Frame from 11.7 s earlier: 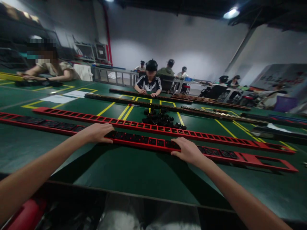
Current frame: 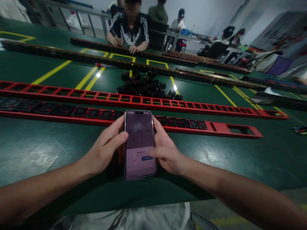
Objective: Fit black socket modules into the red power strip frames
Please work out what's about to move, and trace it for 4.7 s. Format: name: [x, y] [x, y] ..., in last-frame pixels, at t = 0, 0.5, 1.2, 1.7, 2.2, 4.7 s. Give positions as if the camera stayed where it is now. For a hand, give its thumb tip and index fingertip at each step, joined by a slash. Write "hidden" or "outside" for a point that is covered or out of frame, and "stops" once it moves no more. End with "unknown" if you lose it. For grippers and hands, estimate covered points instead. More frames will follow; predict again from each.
left hand: [128, 131]/[135, 115] [128, 132]/[136, 117] [130, 135]/[136, 116] [131, 135]/[136, 118] [126, 129]/[135, 119] [123, 127]/[135, 119]
right hand: [147, 152]/[146, 114] [143, 162]/[145, 113] [144, 158]/[146, 113] [144, 158]/[145, 113] [144, 160]/[144, 113] [144, 152]/[144, 115]

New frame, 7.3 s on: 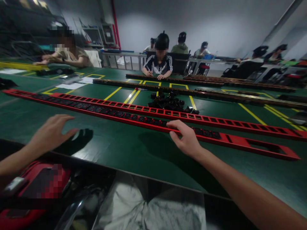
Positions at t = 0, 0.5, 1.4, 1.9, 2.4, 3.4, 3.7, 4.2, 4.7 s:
red power strip frame with black sockets: [129, 118] [130, 118] [132, 118] [134, 118] stops
left hand: [83, 122]/[82, 116] [113, 118]/[110, 113] [126, 116]/[128, 110] [161, 127]/[160, 120] [156, 127]/[157, 120] stops
right hand: [170, 132]/[164, 126] [182, 136]/[183, 129] [183, 138]/[185, 129] [203, 122]/[204, 128] [201, 124]/[204, 133] [199, 129]/[197, 130] stops

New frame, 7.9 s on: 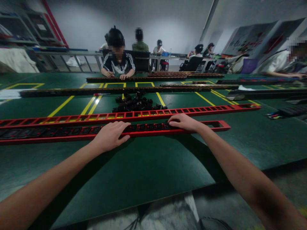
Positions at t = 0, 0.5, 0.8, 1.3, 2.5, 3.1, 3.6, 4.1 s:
right hand: [168, 123]/[167, 125] [168, 123]/[167, 124] [165, 124]/[164, 125] [162, 124]/[163, 127] stops

